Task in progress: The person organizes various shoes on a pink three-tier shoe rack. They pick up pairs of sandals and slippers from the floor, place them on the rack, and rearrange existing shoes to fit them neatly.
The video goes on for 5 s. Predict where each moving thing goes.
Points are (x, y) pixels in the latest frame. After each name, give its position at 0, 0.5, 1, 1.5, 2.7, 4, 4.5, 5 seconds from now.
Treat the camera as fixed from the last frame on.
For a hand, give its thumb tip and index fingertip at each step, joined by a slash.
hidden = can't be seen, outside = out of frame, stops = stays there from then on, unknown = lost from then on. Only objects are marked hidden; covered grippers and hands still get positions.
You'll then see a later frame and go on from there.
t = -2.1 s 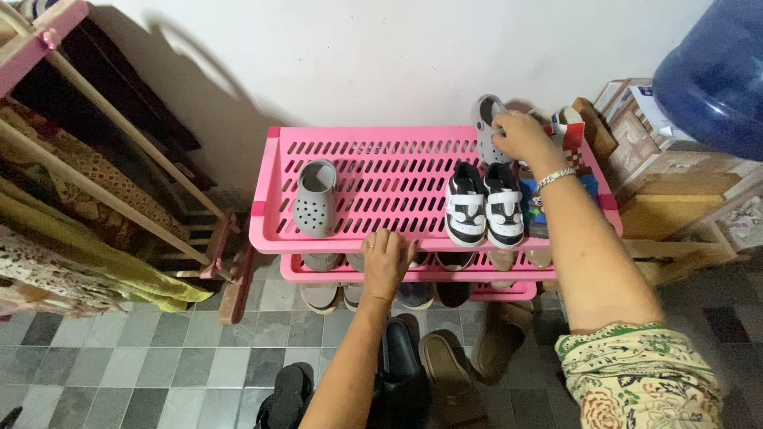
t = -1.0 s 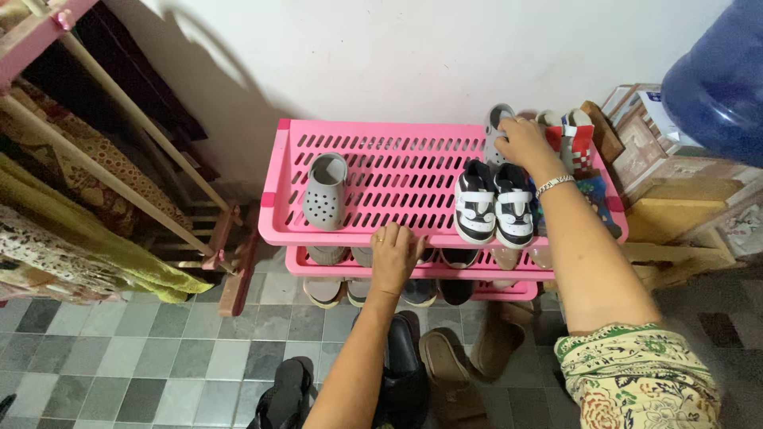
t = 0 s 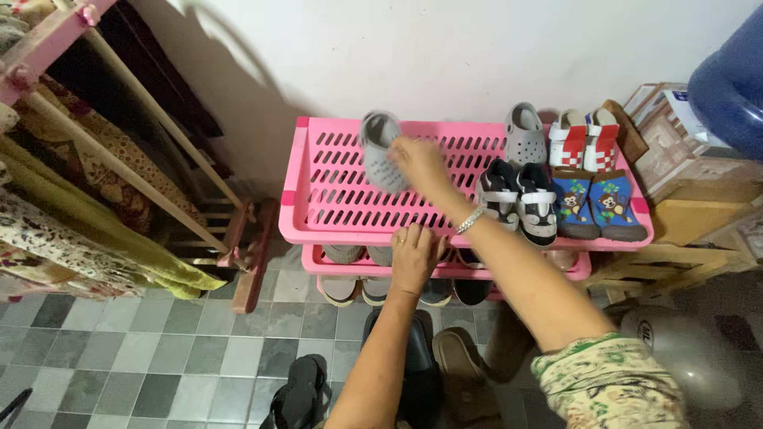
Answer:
gray clog: (383, 153) (487, 123) (490, 133) (490, 134) (499, 138) (494, 133) stops
left hand: (442, 240)/(430, 236) (447, 239)/(435, 236) (450, 236)/(437, 234) (448, 237)/(435, 235) (500, 256)/(511, 221) (453, 209)/(444, 201) (454, 211)/(444, 206) (455, 211)/(444, 208)
right hand: (389, 153)/(392, 149) (499, 126)/(500, 123) (502, 128)/(499, 131) (506, 130)/(502, 128) (521, 238)/(544, 215) (501, 124)/(497, 113) (502, 121)/(498, 114) (497, 143)/(497, 128)

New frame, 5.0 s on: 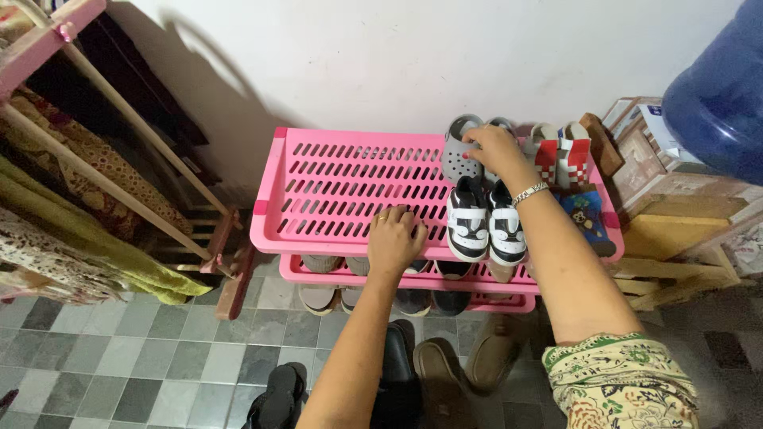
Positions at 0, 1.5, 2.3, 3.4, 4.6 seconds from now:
left hand: (420, 223)/(410, 220) (420, 223)/(411, 217) (421, 225)/(411, 219) (490, 266)/(486, 225) (502, 272)/(469, 199)
right hand: (467, 155)/(467, 140) (464, 148)/(464, 139) (502, 237)/(514, 208) (497, 255)/(513, 215) (560, 262)/(560, 243)

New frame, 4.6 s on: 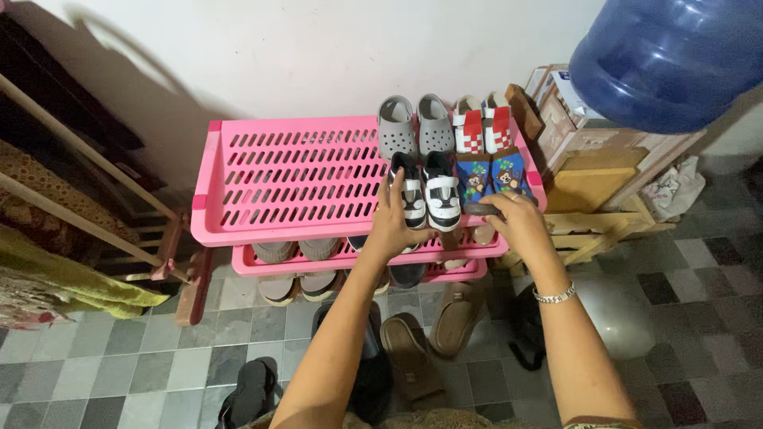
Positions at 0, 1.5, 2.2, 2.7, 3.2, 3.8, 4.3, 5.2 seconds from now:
red and white checkered shoe: (498, 125) (498, 125) (495, 101) (497, 123) stops
left hand: (436, 235)/(397, 169) (380, 197)/(359, 176) (378, 202)/(367, 185) stops
right hand: (485, 219)/(483, 202) (504, 171)/(506, 161) (463, 121)/(473, 116) (494, 121)/(499, 104) (467, 114)/(468, 104) (429, 124)/(432, 124) (391, 120)/(392, 118) (415, 109)/(409, 98)

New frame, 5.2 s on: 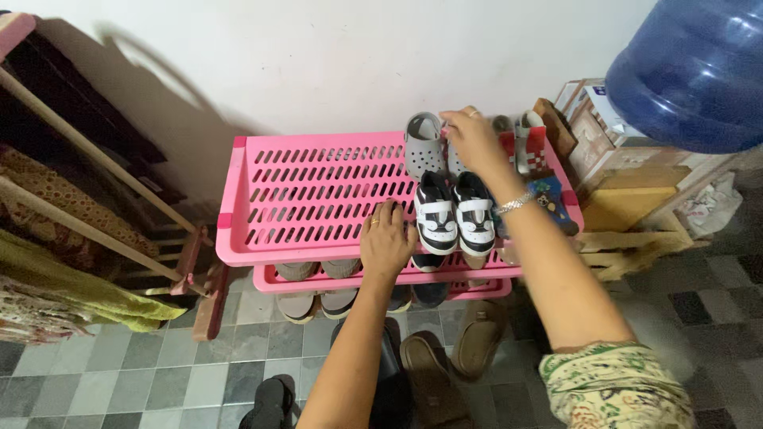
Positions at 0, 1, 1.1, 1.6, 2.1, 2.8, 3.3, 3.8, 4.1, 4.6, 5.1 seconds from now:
gray clog: (457, 153) (457, 153) (457, 153) (457, 153) (430, 103) (353, 168) stops
gray clog: (423, 145) (423, 145) (423, 145) (423, 145) (395, 108) (311, 171) stops
red and white checkered shoe: (502, 135) (502, 135) (502, 135) (502, 135) (502, 135) (492, 136) (485, 137) (386, 162) stops
red and white checkered shoe: (531, 143) (531, 143) (531, 143) (531, 143) (531, 143) (531, 143) (531, 143) (531, 143) (519, 144) (453, 137) (412, 147)
right hand: (447, 129)/(441, 118) (483, 237)/(480, 221) (494, 233)/(490, 219) (447, 151)/(444, 132) (406, 118)/(411, 106) (475, 133)/(477, 132) (488, 132)/(493, 129) (395, 142)/(396, 130) (523, 131)/(527, 115) (458, 126)/(462, 120) (413, 133)/(414, 115)

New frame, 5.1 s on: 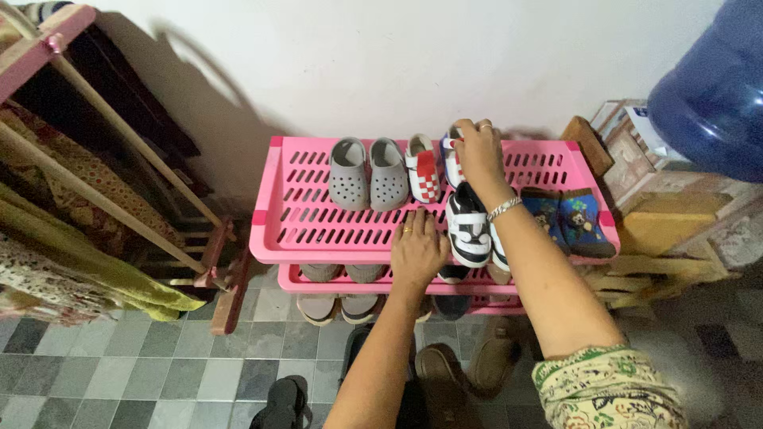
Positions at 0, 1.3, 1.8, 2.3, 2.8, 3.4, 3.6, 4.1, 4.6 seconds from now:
gray clog: (387, 174) (563, 146) (556, 155) (561, 158) stops
gray clog: (348, 174) (348, 174) (348, 174) (348, 174) (348, 174) (387, 124) (488, 112) (529, 148) (530, 156)
right hand: (455, 143)/(458, 125) (566, 152)/(570, 144) (560, 151)/(559, 146) (557, 150)/(564, 139) (368, 172)/(362, 164) (401, 144)/(409, 136) (497, 125)/(510, 118) (529, 158)/(539, 153) (527, 163)/(536, 152)

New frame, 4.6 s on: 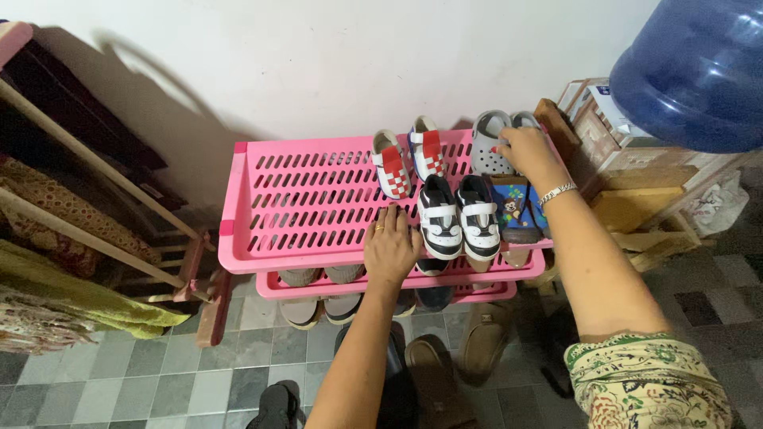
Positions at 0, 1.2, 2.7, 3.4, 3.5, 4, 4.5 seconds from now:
red and white checkered shoe: (391, 166) (391, 166) (422, 146) (423, 154) stops
red and white checkered shoe: (427, 149) (453, 150) stops
right hand: (494, 149)/(502, 137) (459, 135)/(459, 129) (430, 134)/(433, 128) (443, 131)/(441, 118) (455, 134)/(456, 120) (429, 147)/(426, 129) (441, 140)/(445, 125)

